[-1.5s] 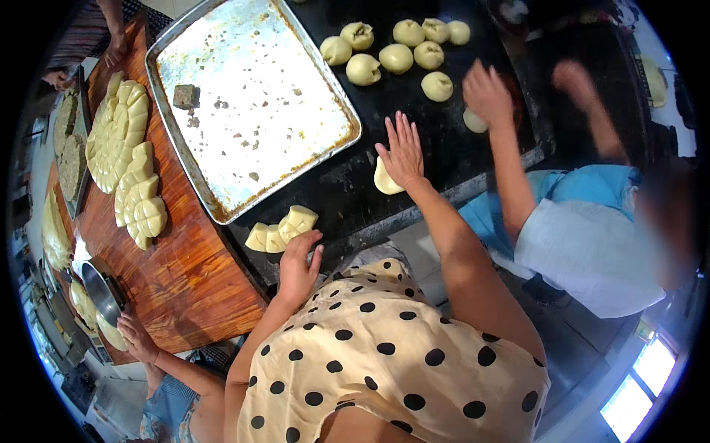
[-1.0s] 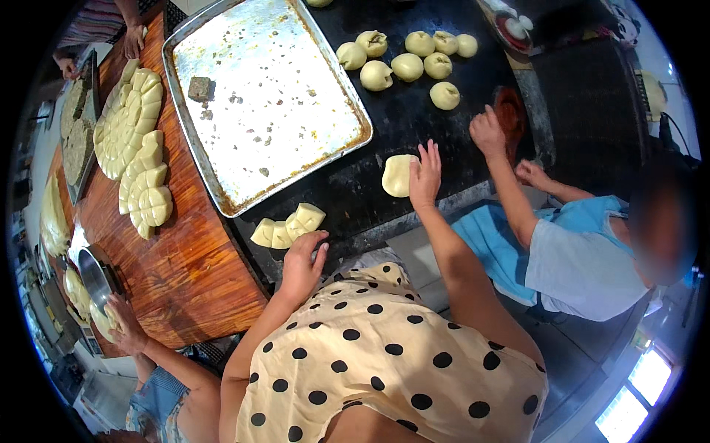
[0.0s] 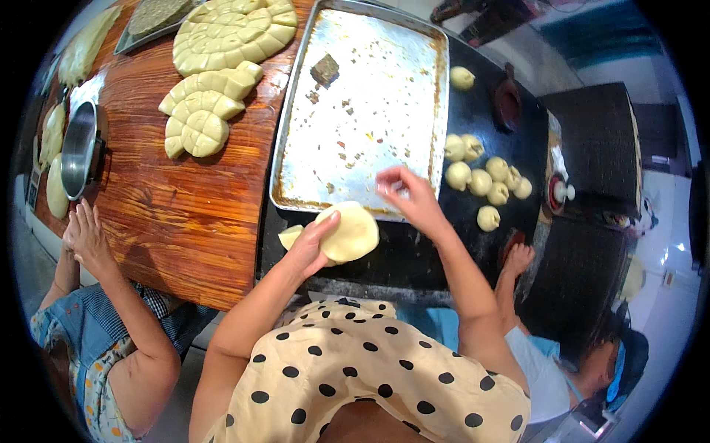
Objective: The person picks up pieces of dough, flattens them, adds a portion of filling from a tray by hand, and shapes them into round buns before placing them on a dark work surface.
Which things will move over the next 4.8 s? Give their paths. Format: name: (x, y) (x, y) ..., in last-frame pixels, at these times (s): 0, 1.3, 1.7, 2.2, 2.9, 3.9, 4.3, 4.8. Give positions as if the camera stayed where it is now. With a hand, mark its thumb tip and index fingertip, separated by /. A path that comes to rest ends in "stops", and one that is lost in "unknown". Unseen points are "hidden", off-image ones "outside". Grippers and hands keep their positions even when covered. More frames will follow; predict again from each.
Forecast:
pale dough piece (bun): (347, 231) (307, 197) (354, 226) (378, 236) (374, 236) (355, 223) (371, 226) (364, 222)
brown chunk of filling: (324, 71) (323, 190) (354, 213) (376, 229) (364, 234) (361, 214) (360, 205) (353, 202)
left hand: (335, 212)/(353, 212) (299, 177)/(315, 169) (343, 209)/(354, 194) (375, 229)/(374, 206) (378, 227)/(379, 209) (346, 189)/(360, 191) (356, 193)/(381, 193) (343, 176)/(377, 183)
right hand: (380, 191)/(382, 177) (320, 211)/(321, 173) (411, 219)/(397, 191) (411, 221)/(391, 205) (388, 219)/(375, 201) (367, 216)/(367, 204) (400, 202)/(389, 193) (406, 199)/(387, 175)

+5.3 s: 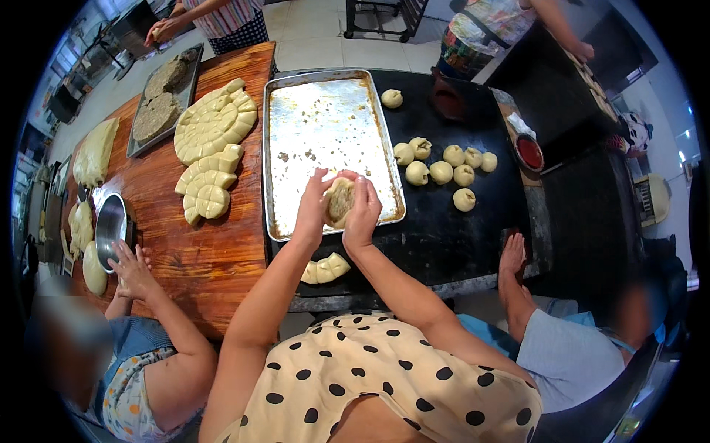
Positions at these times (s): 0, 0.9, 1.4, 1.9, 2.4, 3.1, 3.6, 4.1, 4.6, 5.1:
pale dough piece (bun): (339, 203) (325, 195) (335, 208) (342, 189) (332, 206) (331, 224) (341, 228) (339, 224) (331, 216) (333, 222)
brown chunk of filling: (341, 202) (323, 192) (332, 189) (342, 185) (330, 203) hidden hidden hidden hidden hidden
left hand: (322, 174)/(337, 183) (308, 183)/(326, 180) (329, 194)/(335, 192) (317, 175)/(325, 166) (334, 204)/(335, 189) (339, 218)/(339, 195) (328, 213)/(344, 194) (271, 185)/(329, 175) (292, 191)/(328, 178) (302, 192)/(337, 184)
right hand: (354, 182)/(344, 175) (347, 182)/(334, 171) (339, 188)/(330, 182) (353, 177)/(351, 159) (318, 231)/(344, 170) (319, 237)/(327, 191) (337, 220)/(333, 198) (330, 218)/(336, 202) (337, 192)/(339, 190) (333, 200)/(337, 193)

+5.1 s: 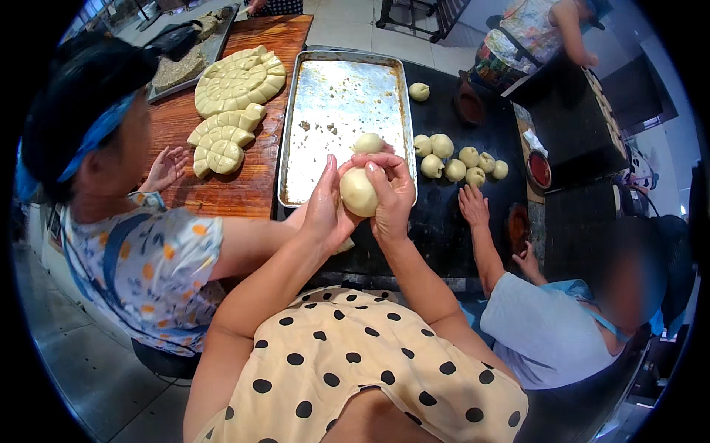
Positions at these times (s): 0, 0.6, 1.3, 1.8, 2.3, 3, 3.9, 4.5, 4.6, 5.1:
pale dough piece (bun): (359, 192) (353, 188) (353, 206) (348, 206) (343, 198) (357, 193) (371, 173) (373, 158) (374, 157) (366, 159)
left hand: (333, 157)/(367, 157) (333, 170)/(346, 166) (331, 170)/(370, 176) (332, 174)/(361, 171) (338, 166)/(367, 168) (343, 172)/(361, 177) (355, 156)/(369, 155) (353, 138)/(373, 143) (353, 137)/(372, 142) (346, 138)/(361, 141)
right hand: (365, 169)/(371, 163) (360, 203)/(360, 192) (359, 202)/(364, 152) (342, 197)/(341, 183) (339, 184)/(341, 161) (347, 190)/(357, 162) (421, 168)/(402, 155) (398, 158)/(402, 148) (391, 165)/(395, 156) (382, 162)/(385, 160)

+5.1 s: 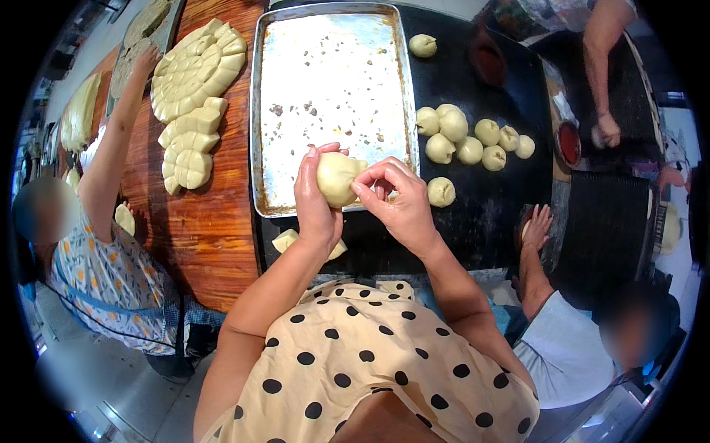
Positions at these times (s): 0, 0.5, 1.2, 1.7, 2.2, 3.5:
pale dough piece (bun): (338, 179) (326, 176) (347, 193) (523, 80) (481, 100) (481, 100)
large silver baking tray: (334, 105) (334, 105) (334, 105) (334, 105) (334, 105) (338, 136)
left hand: (309, 151)/(333, 147) (301, 152)/(331, 141) (337, 161)/(355, 160) (312, 200)/(323, 204) (273, 216)/(277, 217) (250, 247)/(262, 226)
right hand: (359, 186)/(364, 183) (337, 170)/(343, 136) (368, 170)/(356, 161) (538, 76)/(537, 66) (450, 136)/(444, 131) (430, 222)/(431, 195)

